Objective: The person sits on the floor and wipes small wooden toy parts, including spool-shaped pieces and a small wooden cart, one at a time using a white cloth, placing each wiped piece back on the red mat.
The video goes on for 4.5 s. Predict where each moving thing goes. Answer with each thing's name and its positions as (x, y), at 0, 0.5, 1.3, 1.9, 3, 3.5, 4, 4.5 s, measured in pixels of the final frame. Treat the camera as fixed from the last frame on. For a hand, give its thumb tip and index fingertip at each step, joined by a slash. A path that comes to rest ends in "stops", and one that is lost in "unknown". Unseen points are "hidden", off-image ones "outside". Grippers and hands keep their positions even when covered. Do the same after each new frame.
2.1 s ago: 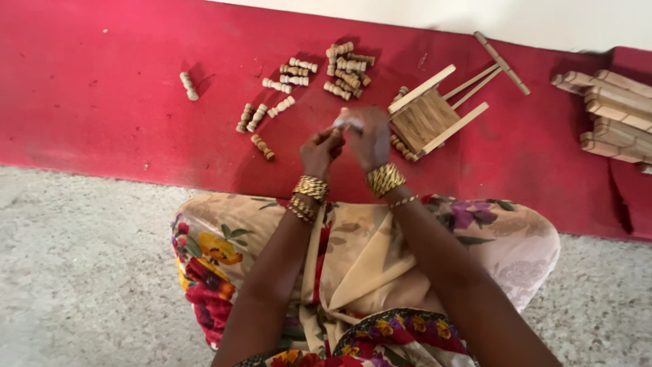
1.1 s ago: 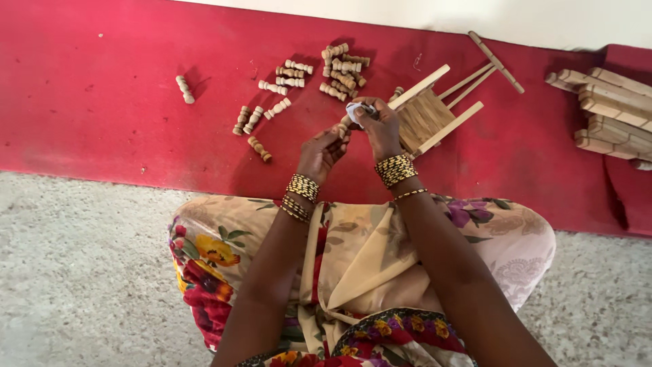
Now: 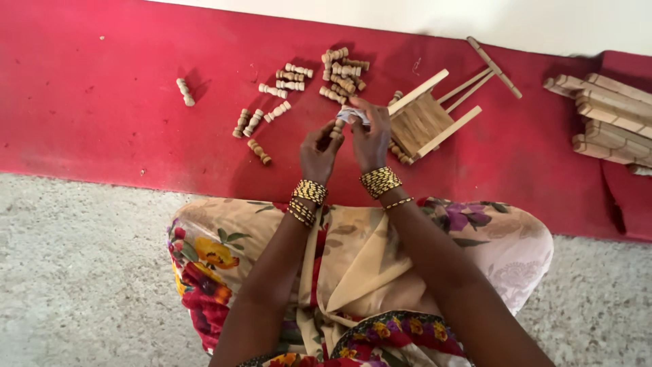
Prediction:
small white cloth: (354, 115) (340, 124) (334, 125) (335, 127) (347, 120) (354, 118) (348, 117) (332, 132)
turned wooden spool piece: (339, 125) (334, 123) (336, 132) (331, 124) (342, 131) (345, 129) (342, 133) (327, 130)
left hand: (340, 136)/(334, 121) (337, 135)/(311, 109) (334, 137)/(345, 135) (325, 132)/(336, 130) (334, 134)/(346, 136) (346, 137)/(346, 134) (339, 136)/(346, 131) (331, 138)/(334, 134)
right hand: (354, 116)/(356, 100) (347, 115)/(352, 107) (337, 127)/(335, 115) (340, 128)/(336, 116) (347, 121)/(346, 108) (350, 116)/(348, 105) (351, 116)/(348, 104) (336, 133)/(328, 120)

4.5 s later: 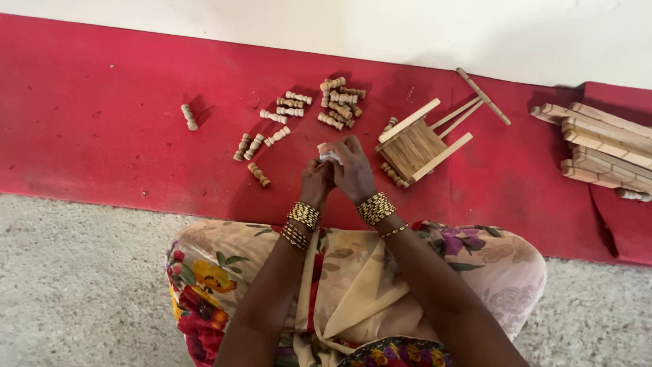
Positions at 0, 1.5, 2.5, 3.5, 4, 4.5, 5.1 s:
small white cloth: (330, 157) (342, 149) (341, 145) (344, 143) (340, 152) (352, 141) (325, 167)
turned wooden spool piece: (325, 155) (341, 145) (330, 144) (337, 152) (336, 164) (336, 158) (316, 145)
left hand: (329, 162)/(332, 159) (335, 158)/(334, 147) (328, 157)/(338, 153) (330, 156)/(336, 148) (336, 163)/(332, 158) (339, 162)/(334, 152) (311, 156)/(317, 151)
right hand: (333, 158)/(326, 146) (344, 149)/(342, 139) (339, 144)/(341, 136) (344, 143)/(343, 135) (341, 152)/(336, 142) (350, 140)/(349, 132) (323, 165)/(316, 159)

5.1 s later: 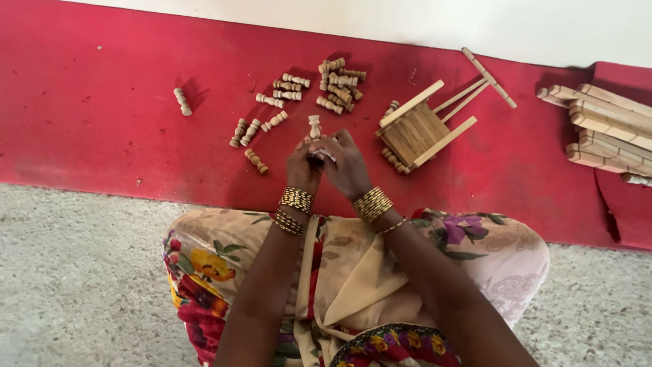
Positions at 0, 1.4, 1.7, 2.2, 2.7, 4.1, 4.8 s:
small white cloth: (324, 154) (335, 139) (332, 139) (333, 139) (328, 145) (342, 133) (341, 133)
turned wooden spool piece: (315, 131) (330, 138) (327, 140) (329, 148) (321, 140) (334, 142) (333, 145)
left hand: (309, 142)/(316, 137) (321, 135)/(330, 142) (319, 140)/(329, 140) (323, 140)/(333, 140) (312, 138)/(322, 140) (327, 140)/(334, 139) (325, 137)/(337, 143)
right hand: (321, 152)/(315, 145) (336, 133)/(332, 125) (330, 138)/(327, 129) (335, 136)/(329, 128) (324, 147)/(322, 136) (340, 132)/(340, 123) (335, 135)/(340, 123)

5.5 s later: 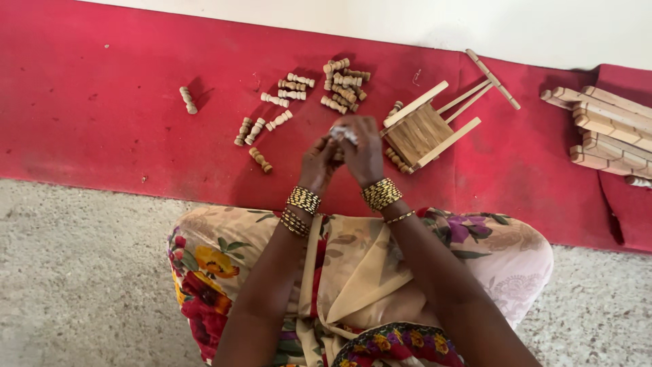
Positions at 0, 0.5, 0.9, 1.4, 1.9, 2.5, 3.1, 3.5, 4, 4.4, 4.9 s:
small white cloth: (343, 134) (342, 136) (331, 150) (332, 145) (343, 137) (348, 134) (348, 132) (344, 137) (340, 145) stops
turned wooden spool piece: (337, 145) (334, 143) (325, 134) (326, 136) (334, 136) (344, 144) (342, 143) (338, 145) (332, 139) (330, 143) (329, 137)
left hand: (332, 139)/(340, 134) (325, 139)/(335, 134) (314, 139)/(325, 134) (320, 139)/(330, 135) (329, 140)/(338, 139) (341, 149)/(347, 147) (334, 143)/(339, 142) (327, 140)/(338, 142) (323, 142)/(332, 142) (327, 143)/(335, 143) (321, 135)/(330, 141)
right hand: (339, 132)/(341, 122) (335, 136)/(337, 124) (332, 154)/(325, 141) (332, 146)/(329, 134) (339, 136)/(340, 124) (345, 135)/(347, 123) (345, 129)/(347, 120) (346, 136)/(340, 125) (336, 143)/(338, 130) stops

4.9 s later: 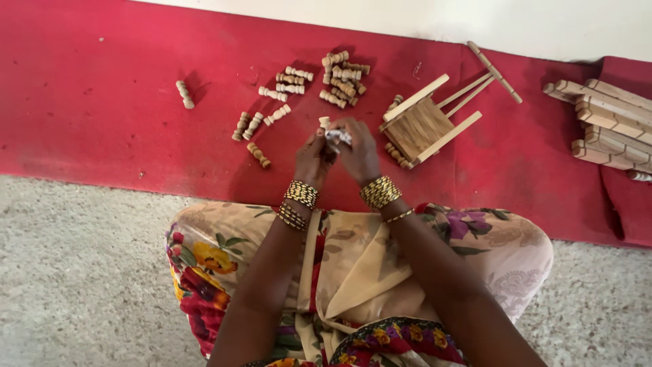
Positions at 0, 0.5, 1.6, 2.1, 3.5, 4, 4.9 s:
small white cloth: (338, 137) (335, 141) (346, 133) (357, 122) (344, 130) stops
turned wooden spool piece: (327, 131) (322, 131) (324, 132) (344, 141) (330, 143) (336, 133) (335, 129)
left hand: (319, 130)/(329, 136) (316, 132)/(326, 133) (319, 132)/(327, 131) (336, 138)/(346, 141) (320, 132)/(332, 143) (334, 140)/(335, 133) (328, 135)/(342, 136)
right hand: (332, 139)/(335, 128) (333, 144)/(332, 128) (342, 133)/(345, 121) (352, 120)/(354, 109) (340, 130)/(343, 119) (337, 131)/(341, 118) (345, 128)/(345, 114)

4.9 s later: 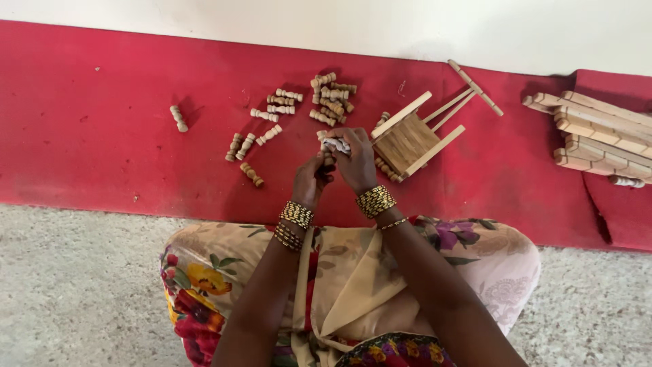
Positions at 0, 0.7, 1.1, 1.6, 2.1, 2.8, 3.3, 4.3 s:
small white cloth: (335, 146) (335, 147) (325, 158) (335, 149) (338, 136) (263, 139) (303, 155) (340, 157)
turned wooden spool piece: (325, 147) (328, 143) (324, 133) (325, 156) (330, 146) (347, 98) stops
pale turned wooden spool piece: (269, 135) (269, 135) (269, 135) (269, 135) (269, 135) (262, 134) (290, 149) (336, 154)
left hand: (318, 153)/(331, 154) (320, 153)/(323, 151) (309, 151)/(313, 142) (330, 161)/(325, 153) (328, 151)/(323, 137) (278, 156)/(279, 148) (286, 149)/(294, 148) (329, 157)/(338, 152)
right hand: (334, 146)/(333, 133) (332, 147)/(331, 136) (322, 156)/(316, 144) (333, 147)/(331, 138) (327, 132)/(329, 124) (265, 140)/(253, 136) (303, 154)/(290, 149) (341, 158)/(331, 150)

